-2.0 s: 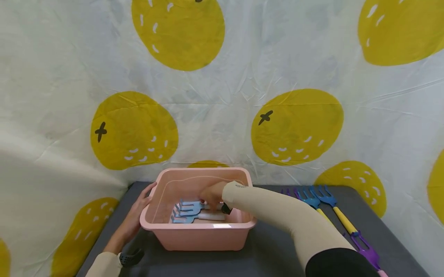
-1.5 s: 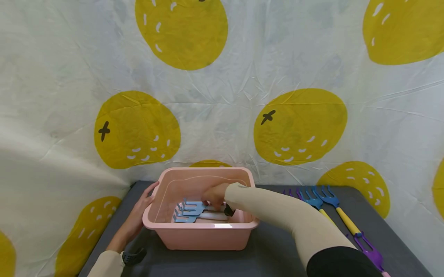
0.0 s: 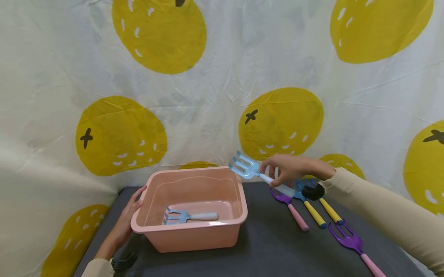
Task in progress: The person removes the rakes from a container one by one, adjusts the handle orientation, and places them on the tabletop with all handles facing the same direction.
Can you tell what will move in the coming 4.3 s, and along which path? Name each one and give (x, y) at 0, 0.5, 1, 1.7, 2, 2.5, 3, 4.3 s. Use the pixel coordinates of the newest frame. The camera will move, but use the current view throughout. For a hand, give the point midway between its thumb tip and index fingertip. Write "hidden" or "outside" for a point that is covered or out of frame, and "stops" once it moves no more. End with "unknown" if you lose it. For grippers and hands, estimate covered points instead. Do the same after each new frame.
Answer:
light blue hand rake with pale handle: (261, 175) (309, 211) (330, 241) (343, 260) stops
right hand: (269, 182) (317, 217) (342, 252) (354, 273) (354, 272) (353, 270) (332, 225) (231, 174)

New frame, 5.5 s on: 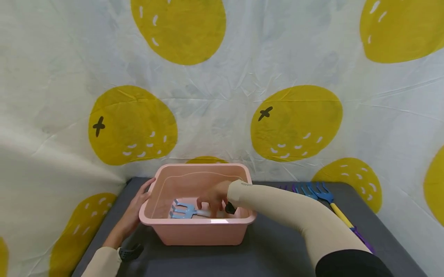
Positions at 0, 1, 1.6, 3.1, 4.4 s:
light blue hand rake with pale handle: (196, 212) (195, 213) (197, 197) (301, 192) hidden
right hand: (210, 216) (208, 218) (203, 200) (312, 204) unknown

